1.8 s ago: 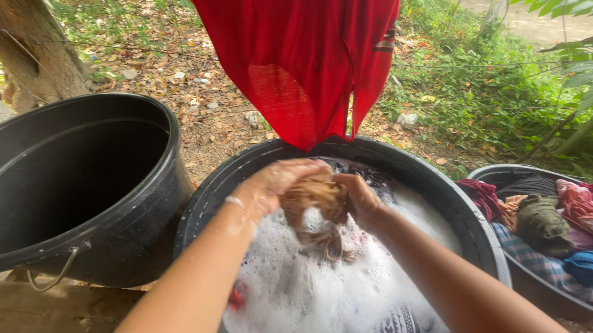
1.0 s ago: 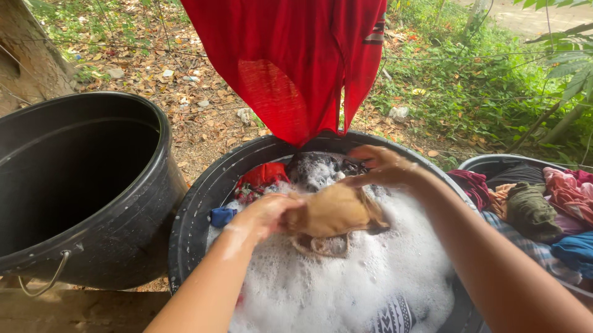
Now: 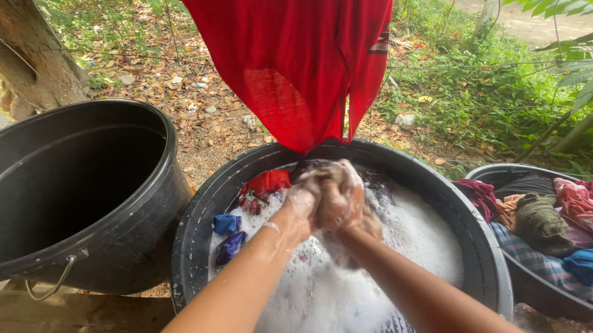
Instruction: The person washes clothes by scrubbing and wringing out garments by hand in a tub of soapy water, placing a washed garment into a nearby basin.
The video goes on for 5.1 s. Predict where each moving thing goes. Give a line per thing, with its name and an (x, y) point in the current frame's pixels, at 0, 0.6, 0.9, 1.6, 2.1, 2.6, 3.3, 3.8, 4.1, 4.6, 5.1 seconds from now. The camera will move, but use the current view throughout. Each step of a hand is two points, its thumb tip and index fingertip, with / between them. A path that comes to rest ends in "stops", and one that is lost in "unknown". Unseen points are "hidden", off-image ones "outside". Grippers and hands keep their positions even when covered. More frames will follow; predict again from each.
tan brown underwear: (326, 185) (348, 204) (326, 204) (293, 188) (325, 193) (316, 216) (314, 185) (331, 189) (317, 200) (319, 207) (327, 175)
left hand: (321, 173)/(335, 178) (320, 214)/(322, 214) (318, 146)/(325, 157) (285, 172)/(290, 177) (283, 132)/(331, 147) (319, 189)/(324, 192) (300, 178)/(308, 174) (309, 157)/(330, 161) (277, 127)/(326, 157) (318, 177)/(324, 192) (327, 196)/(316, 192)
right hand: (326, 183)/(323, 181) (364, 143)/(368, 144) (308, 224)/(306, 198) (305, 177)/(306, 180) (348, 150)/(320, 172) (307, 227)/(303, 205) (301, 191)/(299, 183) (338, 176)/(343, 171) (347, 189)/(339, 194) (307, 225)/(305, 195) (307, 156)/(308, 158)

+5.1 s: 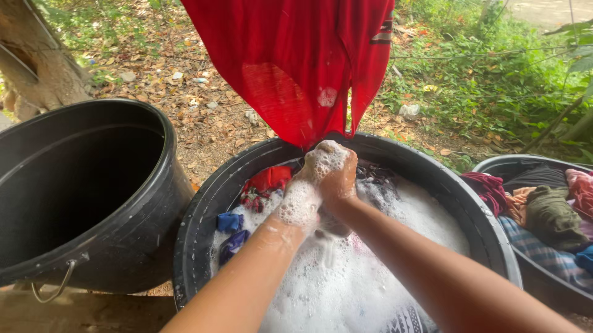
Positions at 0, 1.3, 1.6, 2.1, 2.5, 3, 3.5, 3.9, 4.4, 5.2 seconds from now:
tan brown underwear: (326, 171) (310, 197) (279, 183) (314, 189) (312, 201) (316, 194) (320, 179) (309, 193) (320, 207) (316, 188)
left hand: (327, 192)/(316, 188) (289, 163)/(296, 163) (281, 168)/(303, 172) (304, 172)/(316, 173) (300, 171)/(305, 182) (298, 143)/(303, 149) (310, 173)/(318, 179) (311, 162)/(316, 171) (303, 220)/(304, 225) (272, 153)/(284, 166)
right hand: (305, 152)/(306, 155) (302, 232)/(298, 192) (270, 198)/(286, 161) (306, 183)/(311, 163) (336, 161)/(328, 178) (304, 226)/(299, 201) (290, 169)/(296, 165) (286, 178)/(296, 172) (325, 231)/(325, 235) (303, 182)/(300, 174)

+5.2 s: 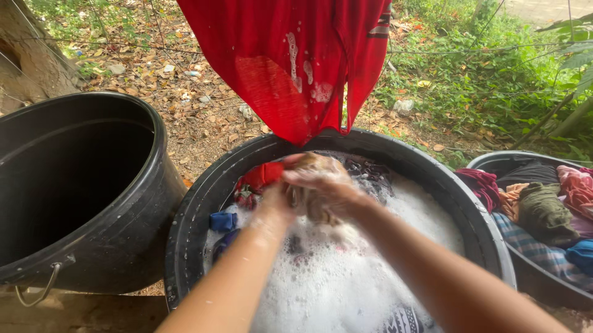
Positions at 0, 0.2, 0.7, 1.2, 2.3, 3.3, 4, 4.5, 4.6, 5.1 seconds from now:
tan brown underwear: (315, 190) (312, 181) (332, 205) (339, 221) (330, 185) (289, 196) (304, 209) (310, 197) (316, 205) (313, 190)
left hand: (269, 154)/(282, 167) (300, 175)/(313, 185) (329, 165)/(329, 186) (324, 207)/(324, 213) (309, 160)/(324, 167) (282, 166)/(290, 172) (305, 182)/(312, 188) (266, 179)/(273, 189) (274, 189)/(274, 199) (288, 160)/(296, 160)
right hand: (302, 184)/(298, 175) (297, 159)/(301, 168) (338, 170)/(335, 170) (331, 175)/(319, 158) (335, 159)/(336, 158) (287, 215)/(280, 184) (298, 175)/(306, 181) (353, 140)/(352, 143) (355, 143)/(357, 144) (288, 170)/(292, 161)

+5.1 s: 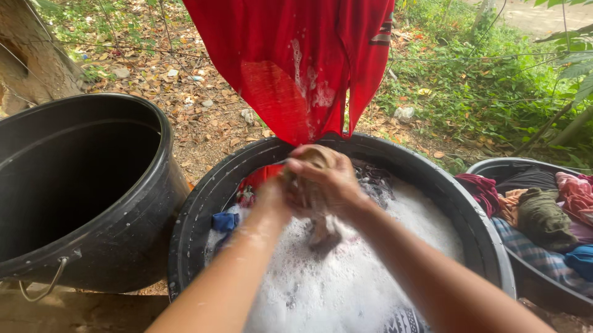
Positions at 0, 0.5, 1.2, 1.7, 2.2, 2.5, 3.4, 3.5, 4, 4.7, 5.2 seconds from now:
tan brown underwear: (315, 190) (314, 172) (325, 191) (293, 179) (320, 195) (330, 176) (325, 179) (324, 153) (313, 153) (314, 147) (328, 168)
left hand: (291, 160)/(299, 161) (333, 179)/(342, 181) (283, 165)/(288, 190) (244, 126)/(257, 124) (317, 167)/(319, 174) (315, 137)/(331, 144) (326, 223)/(315, 200) (321, 197)/(312, 192) (292, 141)/(312, 133) (333, 141)/(334, 133) (330, 136)/(327, 144)
right hand: (292, 170)/(295, 161) (303, 166)/(304, 173) (355, 120)/(364, 114) (303, 205)/(304, 189) (325, 164)/(326, 156) (340, 120)/(335, 124) (329, 147)/(319, 149) (338, 130)/(332, 112) (323, 176)/(322, 163) (300, 175)/(287, 171) (318, 186)/(327, 172)

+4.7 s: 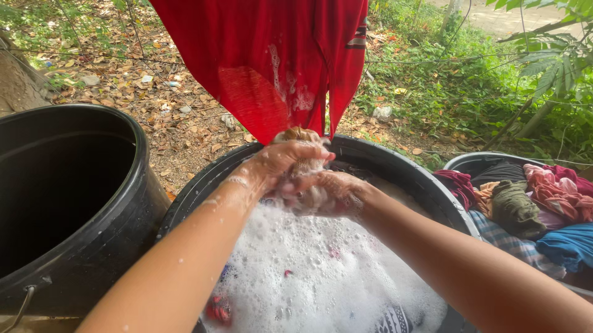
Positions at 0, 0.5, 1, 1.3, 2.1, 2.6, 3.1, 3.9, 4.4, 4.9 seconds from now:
tan brown underwear: (301, 157) (314, 176) (410, 150) (437, 171) (484, 167) (517, 186) (499, 209) stops
grey garment with red trim: hidden hidden hidden hidden hidden hidden hidden hidden (314, 212) (301, 216)
left hand: (319, 149)/(319, 140) (315, 142)/(312, 150) (372, 138)/(383, 156) (399, 147)/(408, 161) (452, 156)/(455, 165) (467, 168)/(466, 174) (368, 177)/(369, 178) (340, 251)/(335, 242) (302, 164)/(302, 162) (260, 181)/(260, 179)
right hand: (287, 185)/(273, 181) (304, 194)/(312, 179) (394, 168)/(418, 142) (421, 194)/(422, 177) (463, 198)/(447, 184) (477, 198)/(476, 186) (410, 174)/(402, 172) (349, 211)/(344, 200) (332, 209)/(338, 192) (325, 204)/(323, 205)

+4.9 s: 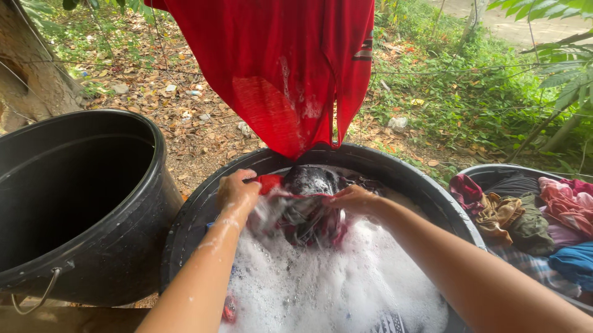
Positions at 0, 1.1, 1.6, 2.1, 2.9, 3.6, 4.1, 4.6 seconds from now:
grey garment with red trim: (301, 215) (286, 217) (301, 203) (295, 200) (328, 243) (300, 200) (303, 212) (301, 188)
left hand: (264, 180)/(264, 179) (274, 172)/(282, 183) (291, 196)/(324, 203) (298, 182)/(310, 198) (333, 186)/(336, 201) (307, 179)/(321, 191) (261, 171)/(294, 173) (285, 141)/(291, 144)
right hand: (324, 204)/(324, 206) (278, 181)/(281, 190) (302, 208)/(303, 203) (299, 205)/(297, 193) (317, 191)/(313, 184) (301, 192)/(293, 185) (282, 186)/(278, 184) (285, 193)/(279, 175)

